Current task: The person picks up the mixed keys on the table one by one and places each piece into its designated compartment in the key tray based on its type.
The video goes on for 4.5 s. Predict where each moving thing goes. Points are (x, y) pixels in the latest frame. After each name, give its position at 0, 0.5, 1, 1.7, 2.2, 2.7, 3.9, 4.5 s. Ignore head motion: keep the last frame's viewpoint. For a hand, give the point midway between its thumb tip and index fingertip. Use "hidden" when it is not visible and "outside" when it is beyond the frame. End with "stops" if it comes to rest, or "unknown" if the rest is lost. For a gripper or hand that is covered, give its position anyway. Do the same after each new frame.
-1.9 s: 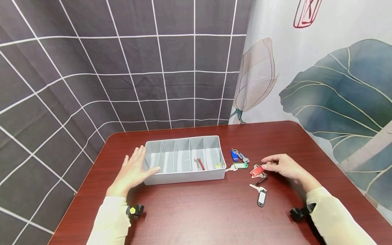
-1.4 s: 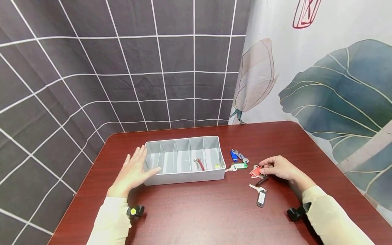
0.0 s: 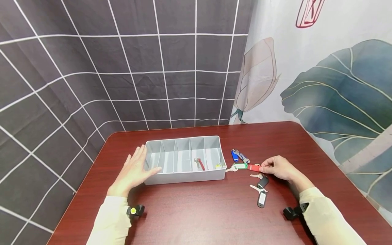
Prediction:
key with red tag: (255, 167) (255, 166) (255, 163) (255, 156) (253, 149) (246, 147) (202, 145) (199, 149)
right hand: (263, 171) (265, 168) (264, 165) (265, 158) (265, 151) (257, 148) (211, 145) (207, 148)

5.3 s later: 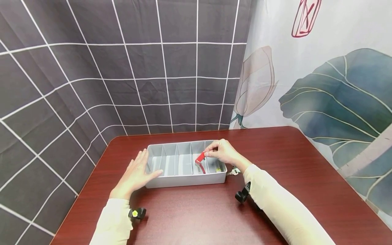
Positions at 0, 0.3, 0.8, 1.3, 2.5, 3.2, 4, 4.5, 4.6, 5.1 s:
key with red tag: (200, 157) (200, 159) (200, 167) stops
key with black tag: (263, 185) (263, 185) (263, 185) (263, 185) (263, 185) (263, 185) (262, 185) (262, 185) (262, 185) (257, 177)
right hand: (207, 155) (206, 155) (207, 154) (216, 148) (253, 150) (271, 172) (267, 182) (266, 184) (266, 184) (263, 179)

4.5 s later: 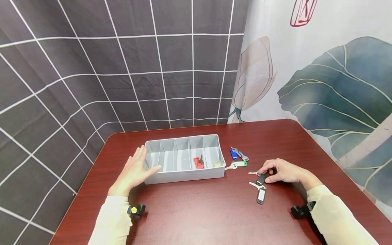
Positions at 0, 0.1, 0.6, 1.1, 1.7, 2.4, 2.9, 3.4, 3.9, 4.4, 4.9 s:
key with black tag: (261, 179) (261, 179) (256, 171) (255, 163) (256, 159) (254, 161) (253, 162) (253, 160) (251, 156) (251, 153) (246, 155)
right hand: (265, 178) (265, 178) (262, 173) (260, 165) (262, 164) (262, 163) (263, 163) (262, 161) (260, 157) (260, 153) (255, 154)

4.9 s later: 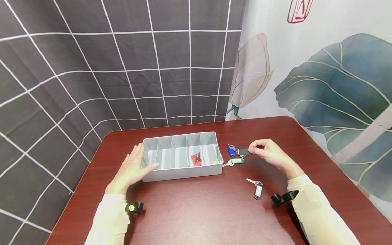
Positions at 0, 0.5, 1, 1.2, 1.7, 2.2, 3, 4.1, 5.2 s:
key with black tag: (244, 152) (231, 148) (212, 144) (205, 142) (190, 139) (179, 138) (176, 141) (176, 143) (175, 156)
right hand: (252, 151) (239, 148) (221, 142) (214, 140) (198, 137) (186, 137) (184, 140) stops

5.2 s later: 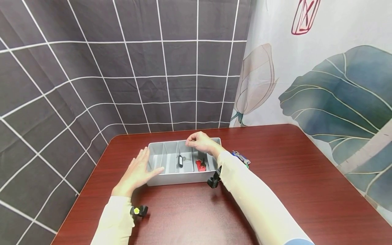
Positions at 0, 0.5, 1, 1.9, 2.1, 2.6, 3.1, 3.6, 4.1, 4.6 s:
key with black tag: (262, 199) (262, 199) (262, 199) (262, 199) (262, 199) (262, 199) (262, 199) (263, 198) (264, 192) (261, 176)
right hand: (188, 145) (188, 145) (189, 138) (214, 132) (225, 135) (250, 150) (262, 177) (266, 192) (266, 189) (267, 175)

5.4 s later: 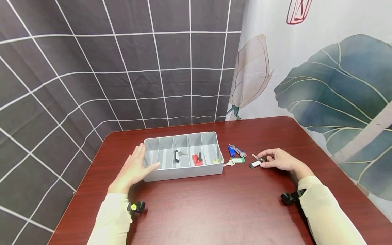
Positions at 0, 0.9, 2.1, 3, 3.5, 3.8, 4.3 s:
key with black tag: (255, 163) (255, 162) (254, 149) (247, 148) (236, 146) (223, 142) (205, 140)
right hand: (263, 162) (263, 163) (262, 150) (255, 149) (244, 145) (232, 141) (213, 139)

